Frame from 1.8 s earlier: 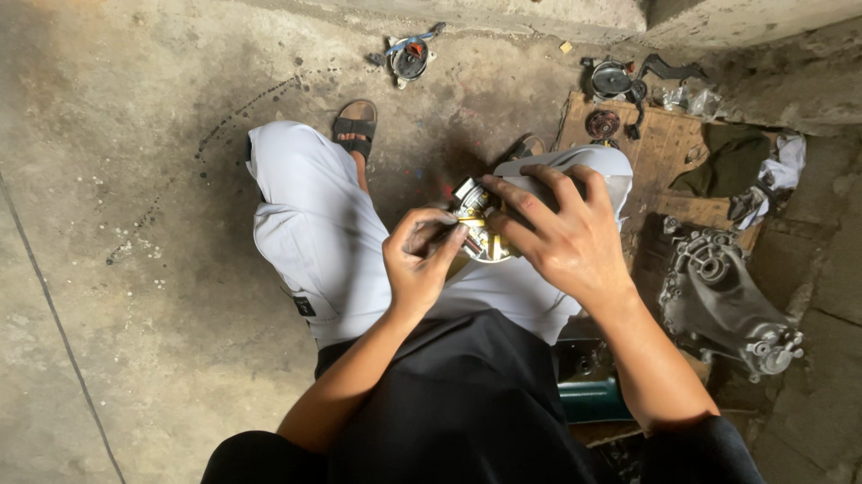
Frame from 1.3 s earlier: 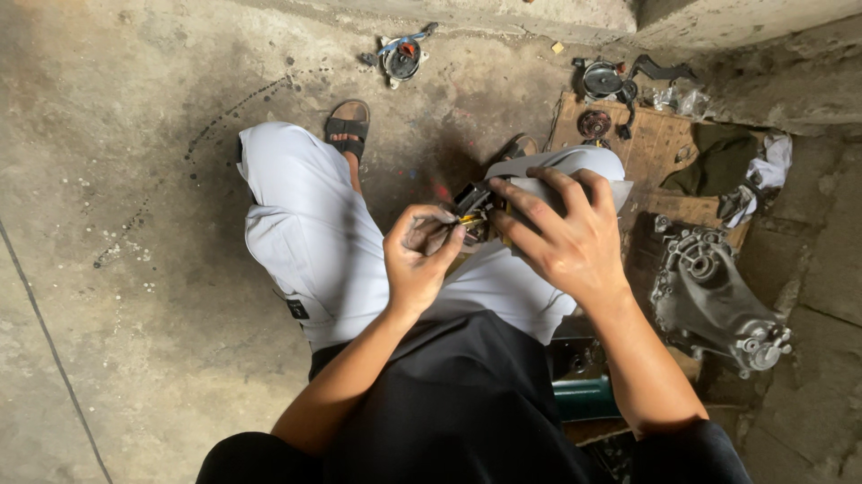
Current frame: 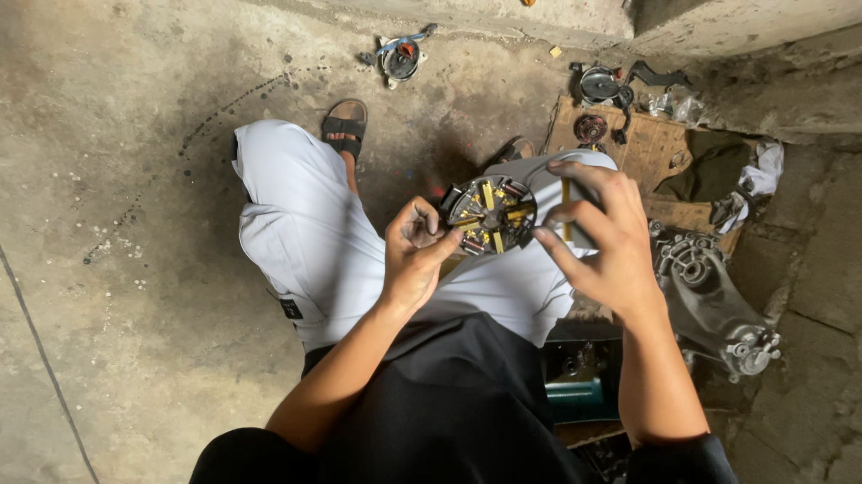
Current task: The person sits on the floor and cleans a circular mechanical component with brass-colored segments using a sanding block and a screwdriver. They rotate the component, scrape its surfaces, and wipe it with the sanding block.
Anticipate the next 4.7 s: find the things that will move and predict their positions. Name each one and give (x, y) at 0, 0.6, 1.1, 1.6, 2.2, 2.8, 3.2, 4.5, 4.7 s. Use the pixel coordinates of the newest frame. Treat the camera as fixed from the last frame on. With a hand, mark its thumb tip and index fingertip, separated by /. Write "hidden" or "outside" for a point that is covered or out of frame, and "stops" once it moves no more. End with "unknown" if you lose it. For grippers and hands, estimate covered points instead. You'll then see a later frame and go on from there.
gray and yellow sanding block: (582, 215) (551, 266) (550, 269) (546, 268) (534, 274) (534, 270) (589, 236) (536, 226) (536, 223)
right hand: (537, 232)/(555, 218) (498, 240)/(494, 215) (495, 240)/(491, 223) (491, 244)/(486, 217) (494, 242)/(491, 220) (491, 232)/(488, 215) (549, 231)/(559, 223) (497, 231)/(505, 215) (503, 228)/(511, 215)

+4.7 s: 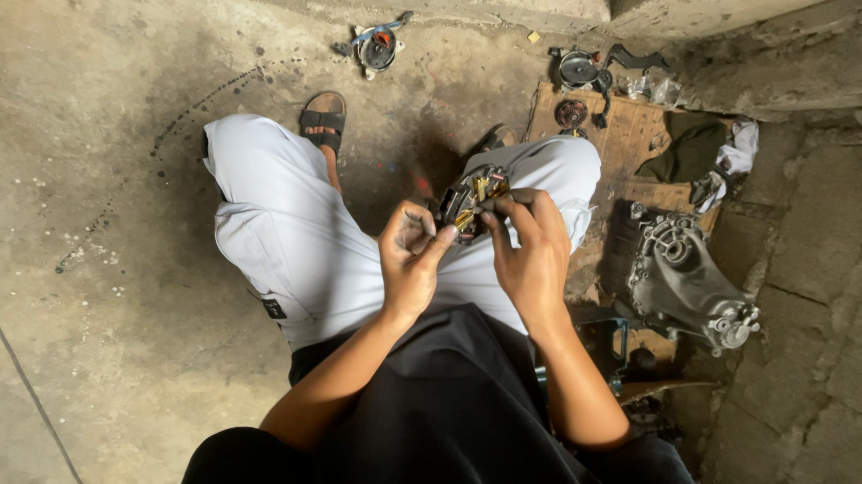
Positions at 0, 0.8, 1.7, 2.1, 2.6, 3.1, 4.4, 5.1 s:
gray and yellow sanding block: (520, 210) (516, 211) (546, 213) (542, 213) (542, 209) stops
left hand: (452, 227)/(431, 229) (440, 213)/(424, 212) (440, 216)/(426, 211) (439, 212)/(425, 210) (439, 214)/(423, 214) stops
right hand: (487, 216)/(495, 203) (473, 218)/(480, 203) (479, 222)/(476, 204) (473, 225)/(474, 207) (475, 225)/(476, 206) (469, 223)/(470, 205) (470, 226)/(477, 213) (470, 228)/(478, 214)

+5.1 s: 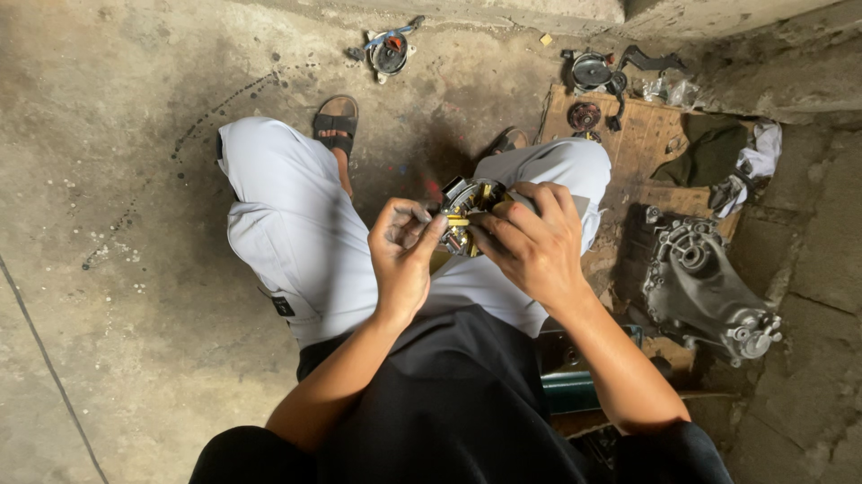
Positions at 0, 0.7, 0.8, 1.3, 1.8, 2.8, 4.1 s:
gray and yellow sanding block: (543, 207) (544, 203) (543, 203) (542, 212) (548, 205) (513, 214) (587, 196)
left hand: (442, 219)/(427, 220) (438, 217)/(422, 219) (438, 217)/(422, 219) (445, 230)/(431, 231) (434, 230)/(419, 228) (434, 212)/(422, 203) (431, 214)/(422, 204)
right hand: (475, 230)/(483, 216) (480, 227)/(487, 214) (480, 228)/(486, 214) (483, 237)/(487, 220) (479, 236)/(483, 215) (477, 234)/(480, 209) (540, 196)/(542, 175)

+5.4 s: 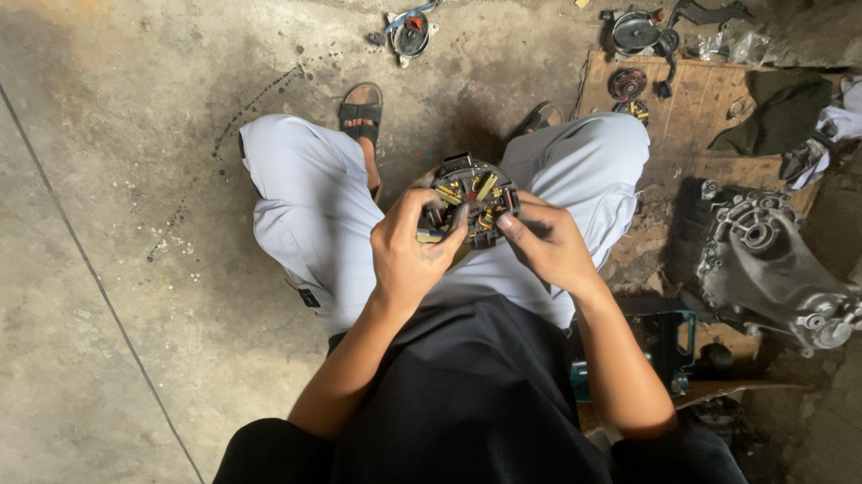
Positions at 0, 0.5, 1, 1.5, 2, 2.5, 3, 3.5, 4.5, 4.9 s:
round black motor brush plate with brass segments: (470, 203) (466, 203) (466, 202) (474, 211) (483, 210) (480, 211) (415, 116) outside outside (413, 113)
gray and yellow sanding block: (535, 245) (531, 239) (531, 240) (536, 258) (528, 266) (528, 265) (510, 118) outside stops
orange-handled screwdriver: outside outside outside outside outside outside outside outside (565, 41) (603, 166)
left hand: (464, 209)/(438, 200) (461, 209)/(434, 202) (461, 205)/(435, 199) (443, 198)/(430, 174) (433, 198)/(439, 186) (430, 204)/(438, 188) (383, 111)/(384, 101) outside (361, 28)/outside (370, 163)/(340, 93)
right hand: (500, 222)/(493, 219) (492, 227)/(487, 222) (493, 227)/(487, 220) (510, 214)/(496, 213) (525, 190)/(499, 204) (522, 198)/(494, 211) (512, 48)/(501, 24) outside (579, 42)/(589, 24) (638, 185)/(641, 139)

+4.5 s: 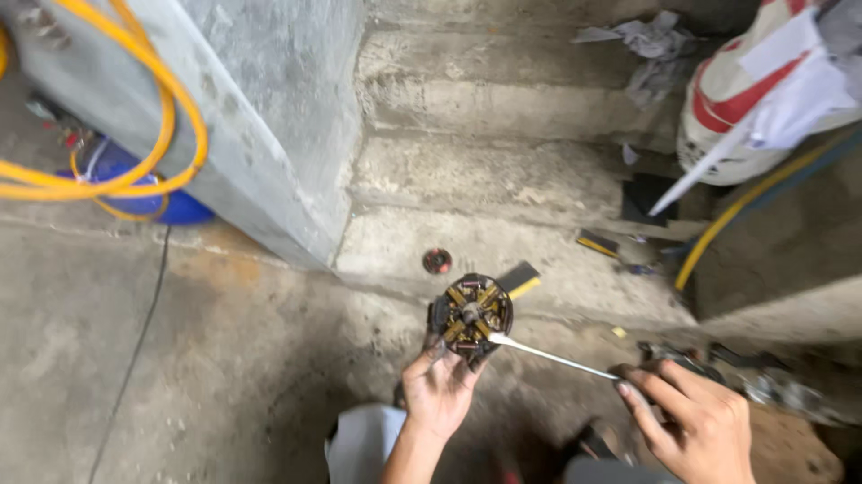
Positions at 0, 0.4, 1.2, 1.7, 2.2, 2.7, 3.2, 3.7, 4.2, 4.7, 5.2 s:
round black motor brush plate with brass segments: (471, 313) (480, 434) (472, 459) outside outside outside outside outside outside outside outside
orange-handled screwdriver: (613, 378) outside outside outside outside outside outside outside outside outside outside
left hand: (439, 341)/(449, 305) (432, 477)/(419, 404) outside/(401, 450) outside/(420, 466) outside/(414, 461) outside/(418, 477) outside/(405, 471) outside/(389, 481) outside/(402, 481) outside outside/(405, 482)
right hand: (626, 382)/(632, 369) outside outside outside outside outside outside outside outside outside outside

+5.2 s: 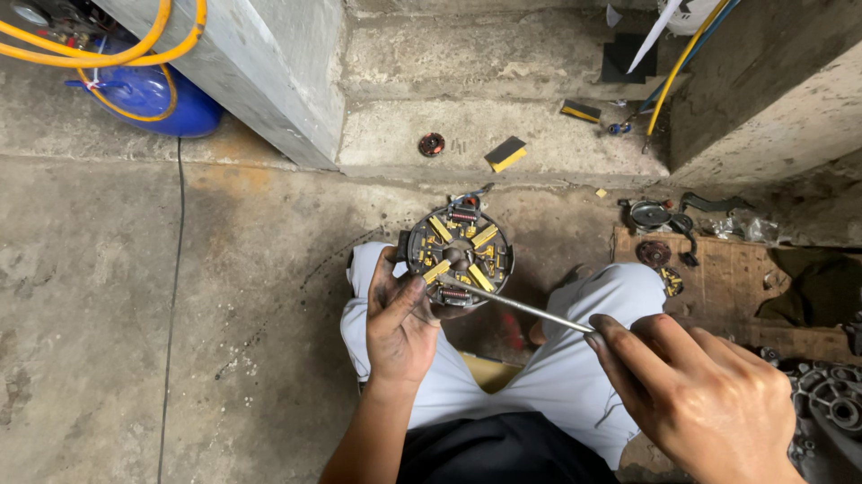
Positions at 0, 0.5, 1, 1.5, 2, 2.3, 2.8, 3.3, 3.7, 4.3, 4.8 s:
round black motor brush plate with brass segments: (458, 255) (456, 248) (457, 235) (464, 219) (484, 222) (484, 223) (488, 205) (472, 203) (463, 223) (466, 179) (476, 243)
gray and yellow sanding block: (506, 153) (506, 153) (506, 153) (506, 153) (506, 153) (506, 153) (506, 153) (506, 153) (503, 152) (539, 168) (567, 277)
orange-handled screwdriver: (587, 329) (582, 341) (560, 320) (561, 273) (568, 267) (566, 257) (627, 216) (550, 147) (560, 127) stops
left hand: (418, 283)/(408, 247) (427, 285)/(402, 247) (445, 252)/(422, 238) (453, 218)/(442, 210) (465, 219)/(457, 216) (468, 223)/(457, 219) (482, 192)/(474, 186) (475, 197)/(460, 188) (462, 223)/(444, 216) (464, 179)/(454, 161) (467, 256)/(455, 223)
right hand: (606, 341)/(617, 329) (602, 346)/(606, 330) (570, 320)/(577, 308) (569, 264)/(579, 261) (573, 250)/(587, 253) (569, 239)/(582, 241) (607, 201)/(624, 202) (538, 135)/(547, 126) (490, 137)/(530, 125) (535, 143)/(554, 141) (557, 281)/(635, 242)

